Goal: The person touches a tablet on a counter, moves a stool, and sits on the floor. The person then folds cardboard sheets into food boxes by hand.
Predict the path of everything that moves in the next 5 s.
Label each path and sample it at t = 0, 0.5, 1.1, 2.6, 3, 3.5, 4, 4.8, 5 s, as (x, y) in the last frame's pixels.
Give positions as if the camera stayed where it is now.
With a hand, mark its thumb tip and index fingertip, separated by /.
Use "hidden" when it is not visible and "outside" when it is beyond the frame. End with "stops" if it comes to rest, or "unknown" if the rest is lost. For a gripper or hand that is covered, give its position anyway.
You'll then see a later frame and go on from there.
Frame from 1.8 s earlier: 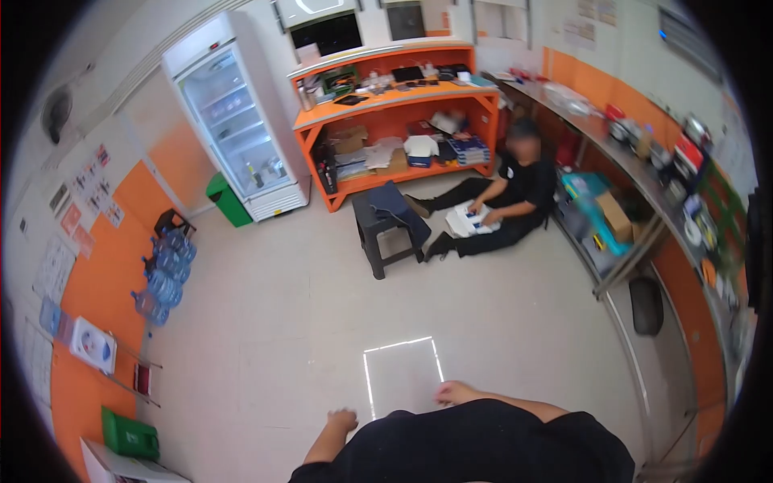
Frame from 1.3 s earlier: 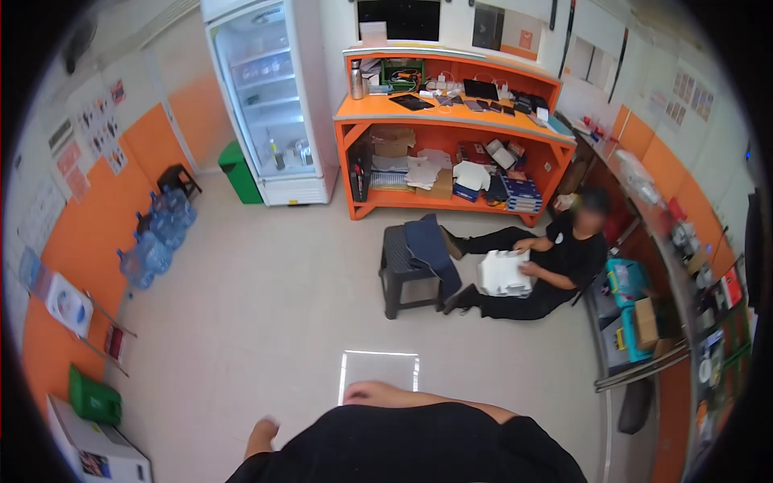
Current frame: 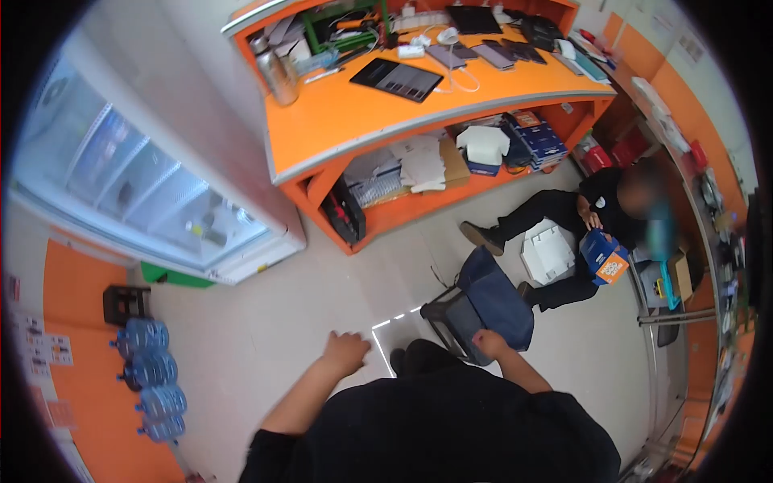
dark plastic stool: (459, 321) (459, 321) (459, 321) (459, 321) (479, 374) (469, 366) stops
navy blue apron: (498, 299) (498, 299) (498, 299) (498, 299) (498, 299) (498, 299) (475, 280) (472, 284) (486, 349)
left hand: (363, 363)/(365, 351) (334, 219)/(332, 213) (352, 112)/(352, 112) (421, 147)/(424, 142) (471, 193)/(480, 189) (461, 207)/(466, 204) (447, 119)/(458, 112) (454, 122)/(463, 117) (455, 120)/(467, 116)
right hand: (476, 341)/(476, 342) (491, 201)/(492, 206) (397, 68)/(401, 58) (466, 195)/(469, 188) (498, 378)/(503, 383) (442, 296)/(448, 303) (472, 294)/(481, 300) (494, 297)/(498, 296) (533, 356)/(537, 352)

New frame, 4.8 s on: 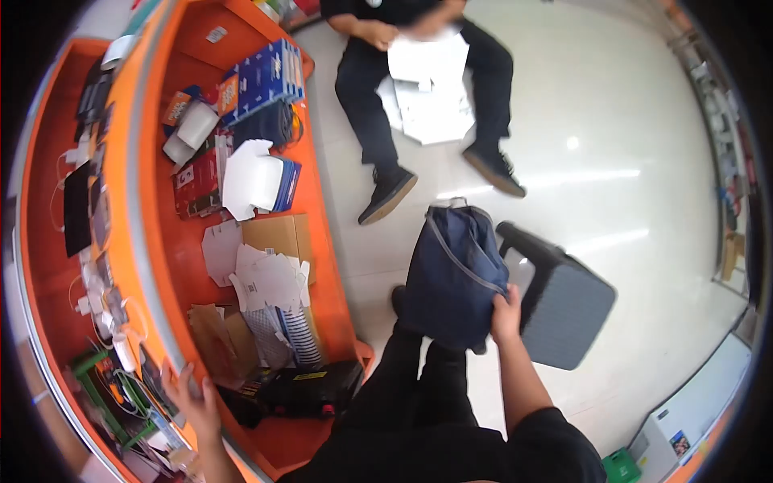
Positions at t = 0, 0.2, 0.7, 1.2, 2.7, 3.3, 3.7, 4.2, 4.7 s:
dark plastic stool: (560, 304) (560, 304) (560, 304) (560, 304) (569, 306) (566, 296) (568, 296) (581, 300) (576, 313)
navy blue apron: (454, 278) (556, 324) (617, 308) (617, 308) (617, 308) (594, 291) (603, 290) (617, 311) (672, 406)
left hand: (202, 381)/(189, 368) (199, 389)/(185, 376) (299, 432)/(285, 412) outside/(377, 474) (586, 331)/(596, 320) (582, 336)/(592, 326) (584, 336)/(592, 327) (586, 333)/(597, 322) (623, 424)/(650, 399)
right hand: (495, 298)/(496, 288) (620, 359)/(619, 338) (565, 344)/(573, 326) (476, 427)/(480, 407) (613, 319)/(612, 316) (569, 287)/(569, 288) (577, 276)/(582, 267) (598, 332)/(599, 329) (635, 418)/(645, 410)

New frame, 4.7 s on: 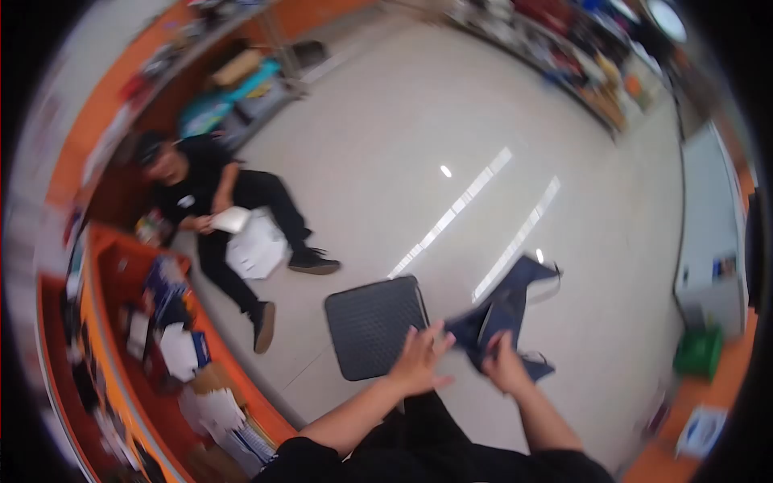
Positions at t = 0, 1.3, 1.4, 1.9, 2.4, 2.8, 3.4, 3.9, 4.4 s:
navy blue apron: (501, 316) outside outside (160, 481) (163, 433) (160, 426) (136, 382) (180, 403) (188, 435)
left hand: (451, 379)/(449, 336) outside outside (146, 451)/(135, 440) (190, 435)/(179, 411) (185, 428)/(195, 417) (188, 407)/(136, 376) (185, 391)/(206, 391) (171, 427)/(163, 423)
right hand: (486, 361)/(494, 345) (215, 479)/outside (178, 479)/outside (154, 452)/(135, 460) (149, 409)/(148, 405) (184, 433)/(145, 426) (129, 408)/(129, 380) (149, 386)/(132, 330) (202, 400)/(204, 389)

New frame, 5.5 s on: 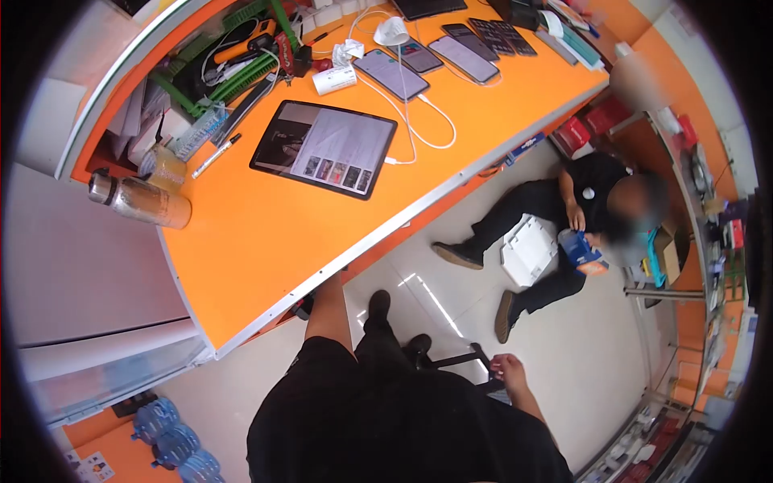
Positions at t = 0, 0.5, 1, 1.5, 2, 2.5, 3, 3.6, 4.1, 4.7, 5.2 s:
left hand: (350, 247)/(331, 239) (434, 334)/(439, 315) (399, 255)/(415, 235) unknown
right hand: (499, 357)/(494, 359) (469, 319)/(471, 317) (448, 315)/(455, 316) (483, 327)/(485, 327) (541, 351)/(541, 354) (525, 339)/(526, 342) (515, 334)/(517, 334) (517, 348)/(518, 349) (523, 346)/(524, 347) (513, 384)/(514, 384) (512, 370)/(512, 373)

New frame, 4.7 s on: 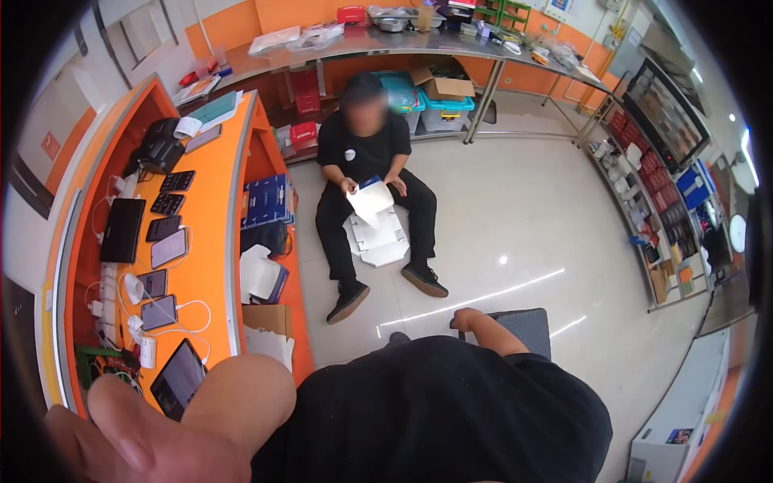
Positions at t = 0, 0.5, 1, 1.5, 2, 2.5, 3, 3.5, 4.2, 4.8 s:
right hand: (455, 326)/(459, 322) (438, 324)/(444, 322) (442, 328)/(446, 325) (447, 330)/(450, 324) (420, 208)/(421, 210) (380, 266)/(369, 255) (379, 264)/(367, 255) (350, 286)/(347, 284) (364, 263)/(363, 251) (370, 247)/(371, 249)

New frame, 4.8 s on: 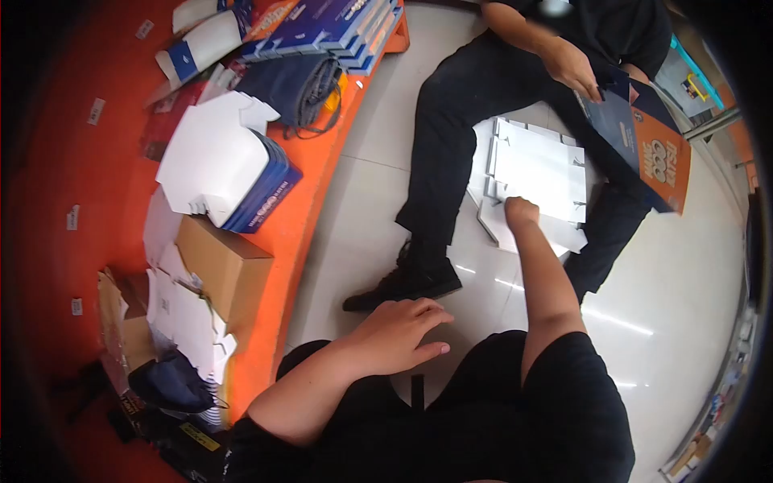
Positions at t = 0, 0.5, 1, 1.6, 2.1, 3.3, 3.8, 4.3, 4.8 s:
blue and white cardboard box sheet: (537, 181) (558, 222) outside outside outside (317, 455) (248, 472) outside (246, 473)
left hand: (444, 348)/(447, 318) (375, 336)/(382, 294) outside/(263, 472) outside outside (261, 467)/(254, 436) (248, 473)/(263, 465) outside outside/(257, 469)
right hand: (512, 206)/(512, 209) (586, 217)/(573, 210) outside outside outside (343, 478)/(352, 451) outside/(285, 476) outside (337, 482)/outside

